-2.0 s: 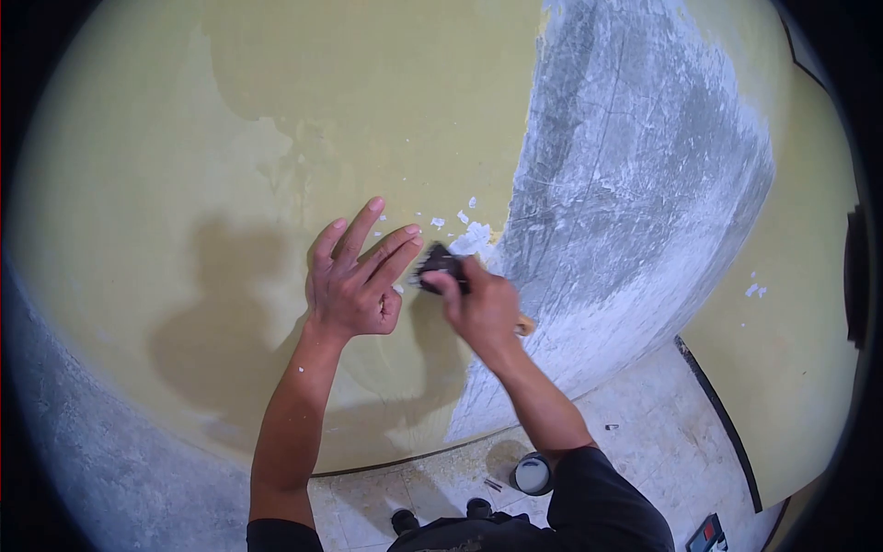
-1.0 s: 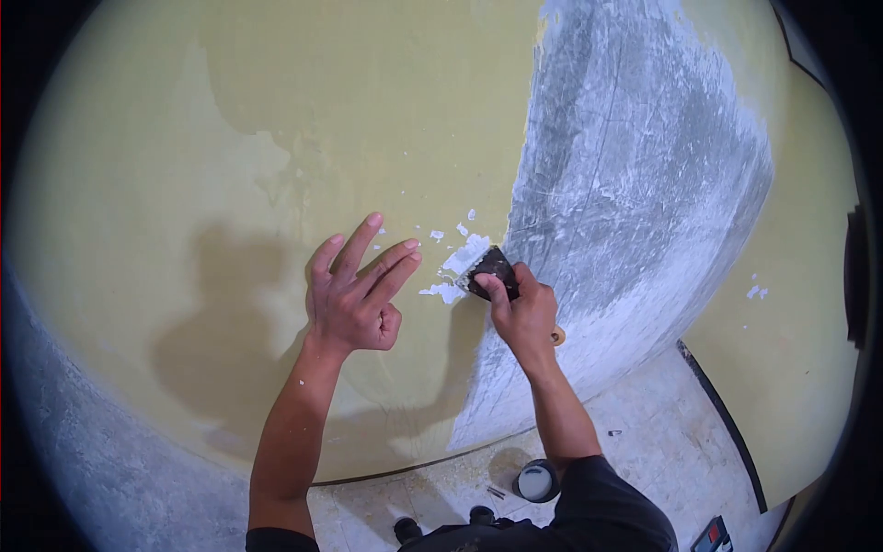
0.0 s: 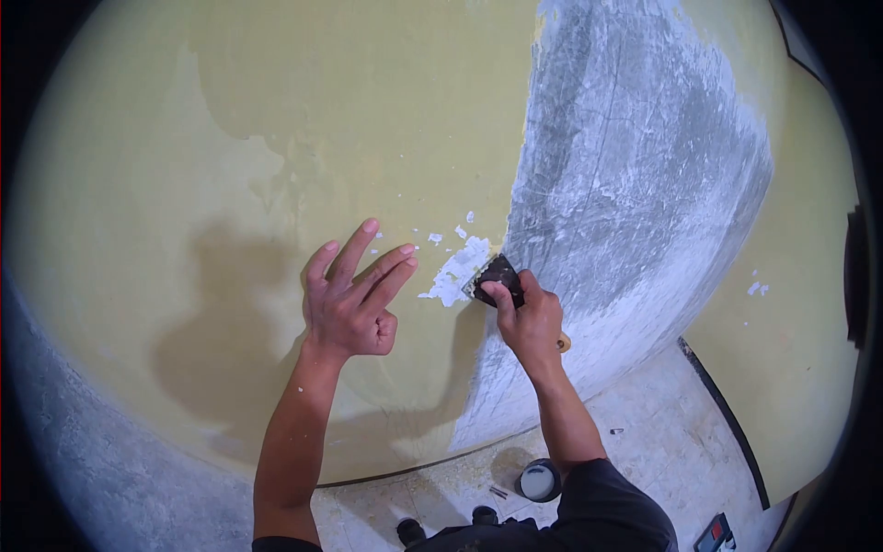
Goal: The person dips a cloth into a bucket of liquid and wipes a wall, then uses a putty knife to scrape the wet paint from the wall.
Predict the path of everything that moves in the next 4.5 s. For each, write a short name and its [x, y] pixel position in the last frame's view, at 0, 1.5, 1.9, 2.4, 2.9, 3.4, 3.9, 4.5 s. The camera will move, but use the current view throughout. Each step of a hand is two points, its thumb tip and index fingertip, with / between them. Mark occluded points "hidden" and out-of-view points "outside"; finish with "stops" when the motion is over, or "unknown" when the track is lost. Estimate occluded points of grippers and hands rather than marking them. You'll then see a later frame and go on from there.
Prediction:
putty knife with dark blade and wooden handle: [505, 284] [500, 240] [482, 247] [504, 274] [469, 253] [555, 402] [555, 373] [533, 277]
left hand: [370, 307]/[406, 263] [372, 304]/[406, 255] [369, 306]/[404, 257] [369, 303]/[400, 252] [379, 300]/[411, 244] [483, 341]/[494, 294] [456, 350]/[479, 324] [380, 324]/[380, 298]
right hand: [482, 284]/[509, 291] [481, 239]/[515, 254] [464, 252]/[497, 261] [477, 269]/[506, 278] [450, 253]/[481, 264] [545, 413]/[549, 403] [542, 382]/[551, 372] [507, 276]/[537, 286]

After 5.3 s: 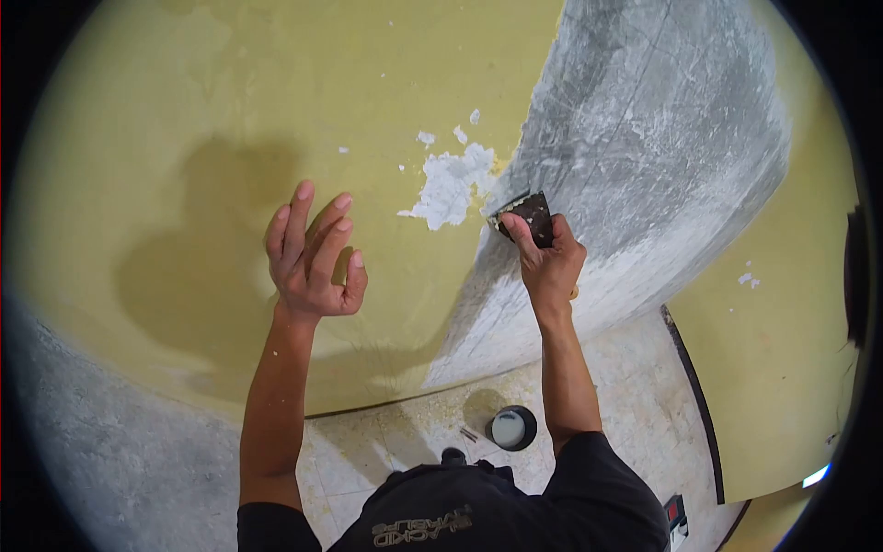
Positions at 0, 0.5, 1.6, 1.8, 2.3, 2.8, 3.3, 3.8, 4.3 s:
putty knife with dark blade and wooden handle: [533, 225] [524, 207] [520, 218] [522, 205] [524, 214] [522, 212] [515, 215] [524, 200] [523, 202]
right hand: [502, 215]/[534, 237] [495, 205]/[526, 225] [491, 210]/[518, 232] [496, 199]/[521, 224] [498, 205]/[517, 223] [498, 203]/[512, 225] [490, 203]/[506, 224] [503, 189]/[513, 210] [499, 184]/[512, 214]

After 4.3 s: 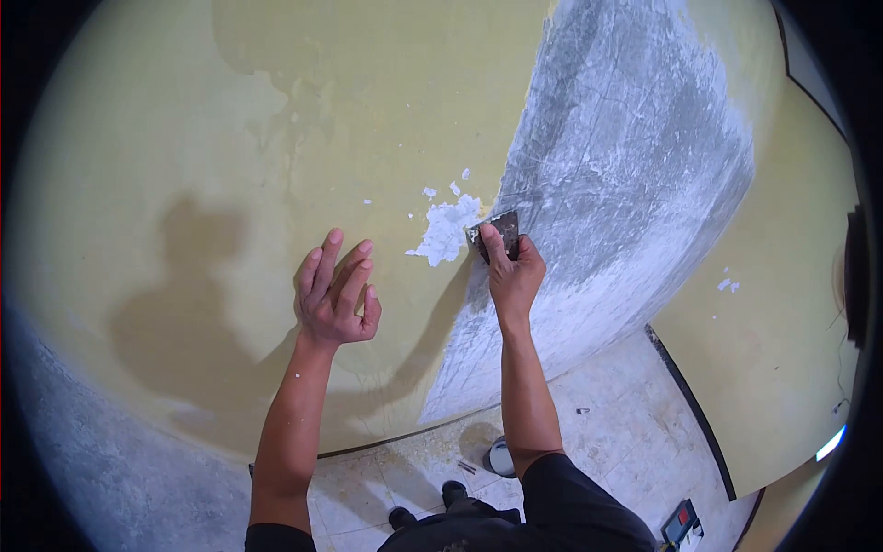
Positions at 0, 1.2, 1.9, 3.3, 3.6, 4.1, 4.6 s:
putty knife with dark blade and wooden handle: [504, 239] [497, 235] [503, 232] [520, 204] [493, 332] [516, 401] [520, 349]
left hand: [366, 285]/[364, 258] [368, 285]/[366, 258] [366, 285]/[367, 258] [371, 285]/[371, 252] [481, 291]/[499, 240] [466, 346]/[467, 304] [397, 372]/[333, 350]
right hand: [483, 225]/[495, 249] [479, 226]/[492, 252] [485, 222]/[495, 251] [504, 193]/[516, 223] [483, 337]/[483, 339] [516, 412]/[516, 412] [507, 351]/[504, 351]

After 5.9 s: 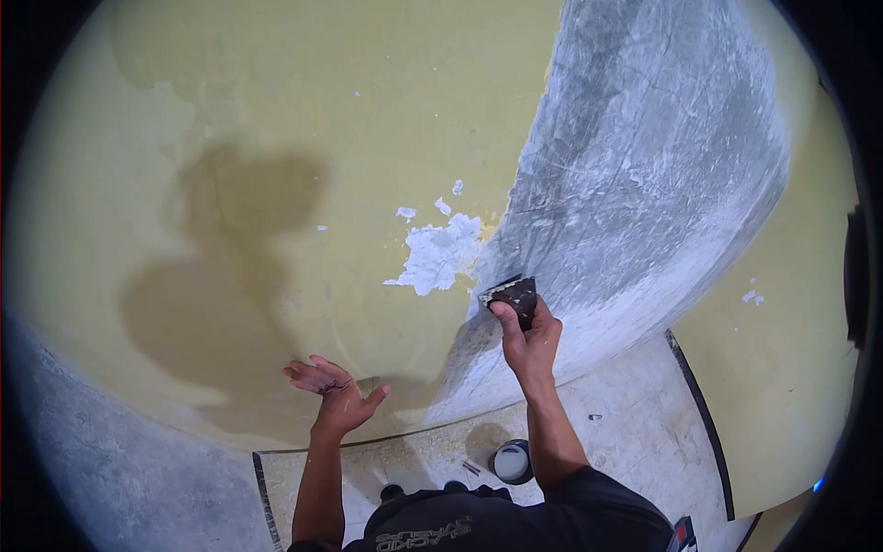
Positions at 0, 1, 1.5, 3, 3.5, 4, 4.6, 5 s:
putty knife with dark blade and wooden handle: [517, 304] [508, 287] [510, 287] [500, 290] stops
left hand: [386, 384]/[308, 358] [388, 394]/[326, 365] [384, 391]/[313, 361] stops
right hand: [493, 300]/[503, 299] [483, 290]/[494, 288] [485, 289]/[498, 285] [473, 287]/[490, 286] [472, 292]/[488, 286] [477, 294]/[489, 293] stops

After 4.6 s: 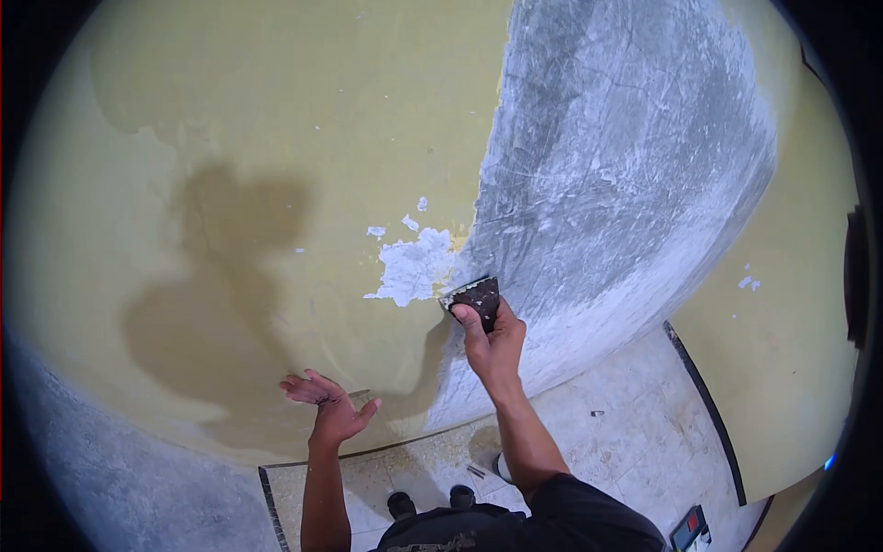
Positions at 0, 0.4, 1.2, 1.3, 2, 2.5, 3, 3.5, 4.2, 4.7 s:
putty knife with dark blade and wooden handle: [479, 304] [481, 303] [486, 296] [489, 297] [477, 297] [480, 274] [487, 292] [483, 293] [501, 381] [514, 421]
left hand: [378, 398]/[302, 372] [378, 399]/[303, 371] [378, 399]/[303, 373] [374, 399]/[301, 373] [379, 399]/[304, 372] [379, 399]/[304, 372] [377, 399]/[303, 370] [376, 401]/[302, 370] [466, 330]/[447, 281] [448, 322]/[424, 272]
right hand: [457, 304]/[466, 303] [457, 300]/[466, 301] [461, 293]/[474, 288] [465, 296]/[479, 295] [454, 296]/[466, 295] [461, 282]/[473, 283] [461, 292]/[480, 297] [461, 290]/[485, 294] [495, 387]/[494, 389] [508, 420]/[510, 430]

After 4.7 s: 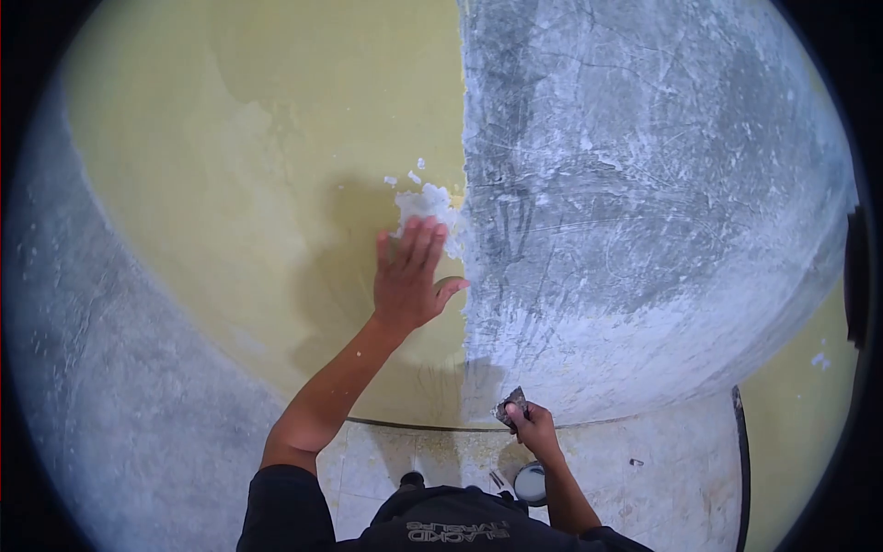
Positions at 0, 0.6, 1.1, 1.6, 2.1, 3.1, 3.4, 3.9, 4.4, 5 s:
putty knife with dark blade and wooden handle: [515, 410] [521, 285] [497, 249] [487, 244] [497, 243] [488, 224] [480, 209] [508, 214] [503, 199] [512, 206]
left hand: [460, 280]/[437, 226] [362, 295]/[333, 265] [353, 300]/[338, 271] stops
right hand: [509, 406]/[509, 418] [500, 280]/[535, 297] [475, 243]/[510, 259] [467, 239]/[498, 258] [474, 236]/[506, 251] [466, 218]/[500, 242] [458, 201]/[496, 225] [481, 203]/[518, 231] [481, 190]/[516, 217] [490, 193]/[522, 221]

